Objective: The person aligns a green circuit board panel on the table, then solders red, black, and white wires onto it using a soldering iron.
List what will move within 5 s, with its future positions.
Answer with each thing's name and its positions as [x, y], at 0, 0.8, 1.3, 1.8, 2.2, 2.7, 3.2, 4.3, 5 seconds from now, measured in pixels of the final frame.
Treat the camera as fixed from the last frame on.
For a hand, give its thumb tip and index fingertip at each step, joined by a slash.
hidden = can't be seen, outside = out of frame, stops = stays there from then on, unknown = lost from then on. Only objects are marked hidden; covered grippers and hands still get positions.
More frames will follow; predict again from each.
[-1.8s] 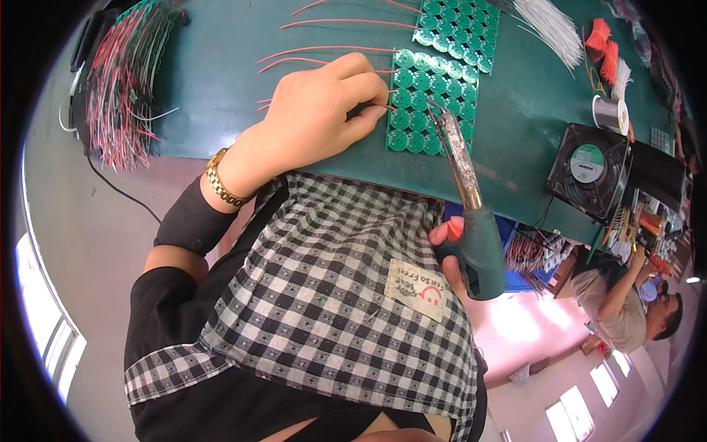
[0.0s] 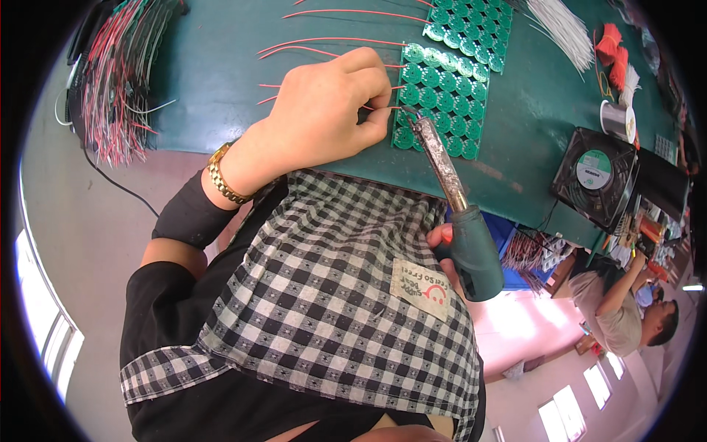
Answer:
soldering gun: [462, 213] [482, 224] [486, 216] [476, 206] [472, 202] [496, 207] [489, 198] [475, 180] [473, 186]
red wire: [334, 96] [331, 97] [335, 97] [344, 89] [341, 90] [339, 89] [333, 87] [330, 79] hidden
left hand: [376, 106]/[368, 103] [376, 108]/[370, 105] [387, 106]/[387, 100] [400, 97]/[395, 94] [395, 98]/[393, 93] [393, 97]/[389, 92] [386, 98]/[381, 93] outside [376, 99]/[380, 96]
right hand: [431, 250]/[434, 237] [451, 247]/[442, 233] [450, 251]/[450, 219] [446, 243]/[452, 213] [449, 253]/[453, 222] [460, 254]/[476, 208] [453, 250]/[460, 202] [437, 241]/[452, 190] [444, 241]/[455, 195]

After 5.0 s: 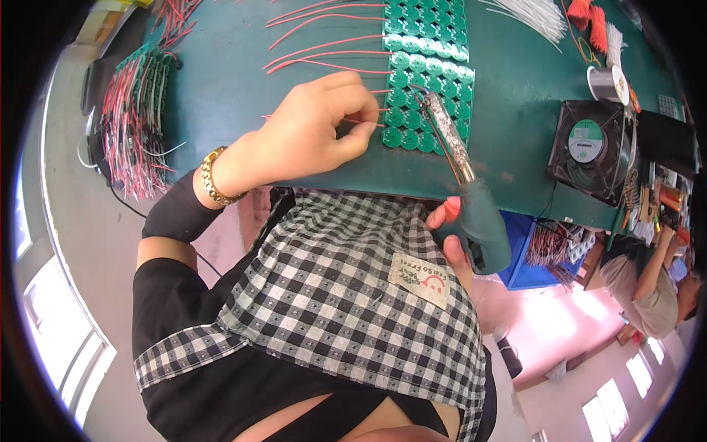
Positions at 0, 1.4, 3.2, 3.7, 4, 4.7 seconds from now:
soldering gun: [470, 186] [494, 217] [551, 165] [550, 122] [554, 131] [552, 155]
green circuit board panel: [425, 22] [425, 22] [425, 22] [425, 22] [425, 22] [423, 41]
red wire: [342, 120] [335, 124] [333, 125] [332, 129] [328, 128] [358, 141]
left hand: [364, 119]/[366, 116] [378, 129]/[379, 126] [376, 128]/[374, 125] [375, 139]/[372, 132] [370, 140]/[370, 131] [435, 44]/[448, 7]
right hand: [448, 242]/[455, 197] [459, 261]/[475, 223] [512, 226]/[509, 176] [516, 170]/[510, 125] [516, 173]/[515, 132] [505, 193]/[514, 149]

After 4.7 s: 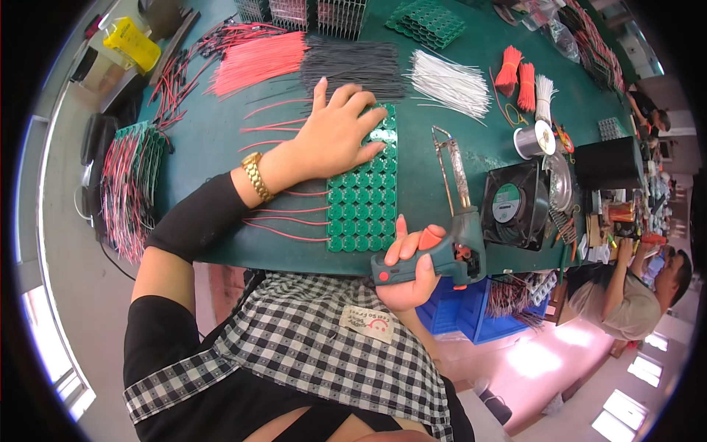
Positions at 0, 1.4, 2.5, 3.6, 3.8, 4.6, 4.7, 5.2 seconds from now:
soldering gun: [466, 221] [472, 221] [493, 233] [440, 158] [428, 163] [450, 161] [452, 159] [450, 171]
green circuit board panel: [363, 144] [389, 148] stops
small bunch of black wires: hidden hidden [394, 70] [344, 111] [343, 115] [342, 114] [343, 112] [320, 68]
left hand: [374, 144]/[383, 110] [286, 27]/[279, 22] [389, 68]/[383, 67] [350, 119]/[350, 113] [346, 123]/[346, 116] [346, 121]/[348, 114] [346, 121]/[348, 114] [326, 80]/[334, 74]
right hand: [428, 258]/[436, 222] [433, 253]/[442, 220] [457, 258]/[469, 231] [425, 208]/[426, 183] [414, 212]/[416, 189] [426, 210]/[431, 184] [430, 208]/[434, 182] [433, 224]/[433, 194]

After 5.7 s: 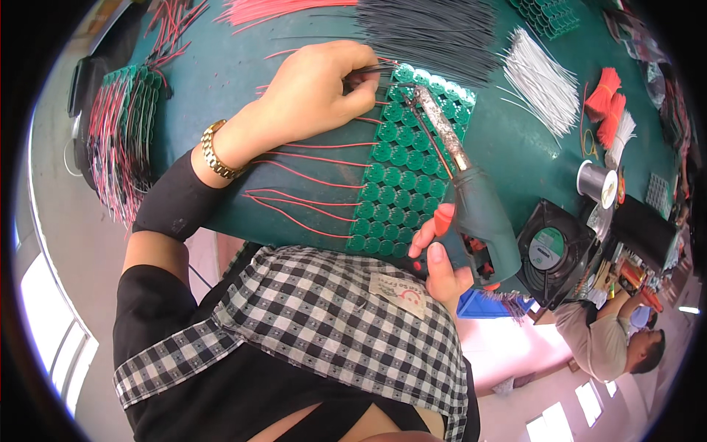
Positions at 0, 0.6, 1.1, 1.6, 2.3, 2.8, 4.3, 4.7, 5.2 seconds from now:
soldering gun: [470, 179] [464, 176] [485, 184] [474, 199] [460, 194] [485, 209] [450, 215] [445, 212] [469, 233]
small bunch of black wires: [365, 72] [362, 70] [361, 69] [361, 81] [365, 88] [364, 87] [362, 107] stops
left hand: [366, 82]/[369, 72] [359, 82]/[359, 74] [360, 80]/[358, 74] [369, 92]/[370, 83] [369, 98]/[366, 90] [371, 97]/[366, 90] [364, 114]/[364, 104] stops
right hand: [431, 248]/[444, 205] [425, 244]/[435, 216] [438, 248]/[453, 208] [439, 260]/[452, 220] [427, 259]/[437, 230] [440, 270]/[457, 225] [404, 275]/[419, 240] [398, 269]/[408, 249] [413, 279]/[436, 242]

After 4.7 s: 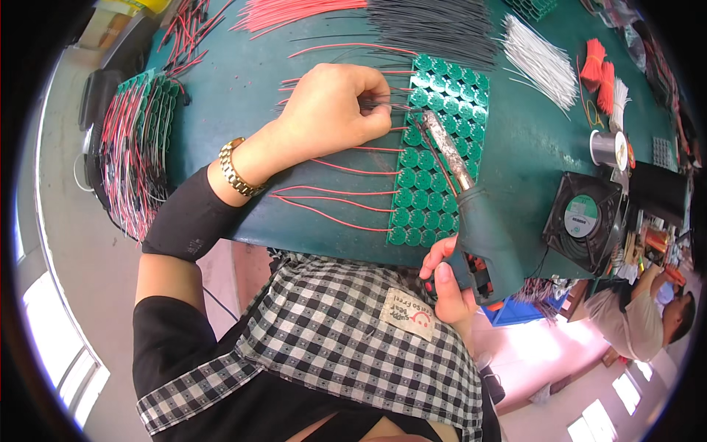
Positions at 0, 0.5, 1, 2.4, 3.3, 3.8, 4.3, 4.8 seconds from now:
soldering gun: [473, 197] [502, 214] [508, 236] [484, 228] [489, 251] [460, 248] [456, 246] [475, 254]
small bunch of black wires: [373, 102] [373, 101] [373, 101] [382, 110] [367, 87] [364, 149] stops
left hand: [376, 107]/[375, 99] [381, 110]/[377, 103] [376, 109]/[372, 101] [387, 122]/[380, 114] [360, 96]/[368, 93] [361, 153]/[364, 148] stops
right hand: [433, 267]/[440, 243] [451, 274]/[469, 231] [460, 294]/[475, 244] [437, 281]/[452, 248] [446, 295]/[468, 256] [429, 292]/[433, 268] [423, 292]/[428, 279] [433, 296]/[445, 264]

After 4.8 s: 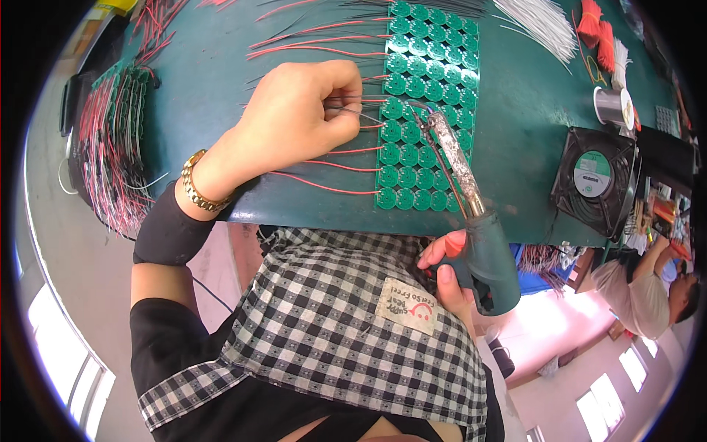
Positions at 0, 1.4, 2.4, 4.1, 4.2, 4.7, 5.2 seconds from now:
soldering gun: [482, 220] [478, 235] [466, 198] [458, 236] [451, 231] [476, 238] [477, 234]
small bunch of black wires: [342, 106] [345, 122] [359, 102] [342, 146] [341, 146] [344, 145] [359, 124]
left hand: [335, 111]/[340, 105] [348, 125]/[344, 119] [367, 102]/[363, 98] [354, 148]/[350, 141] [355, 146]/[351, 140] [354, 150]/[353, 139] [361, 133]/[358, 121]
right hand: [437, 270]/[448, 233] [447, 285]/[450, 239] [435, 267]/[440, 230] [436, 284]/[434, 271] [433, 283]/[431, 268] [447, 284]/[446, 244] [445, 286]/[452, 238]

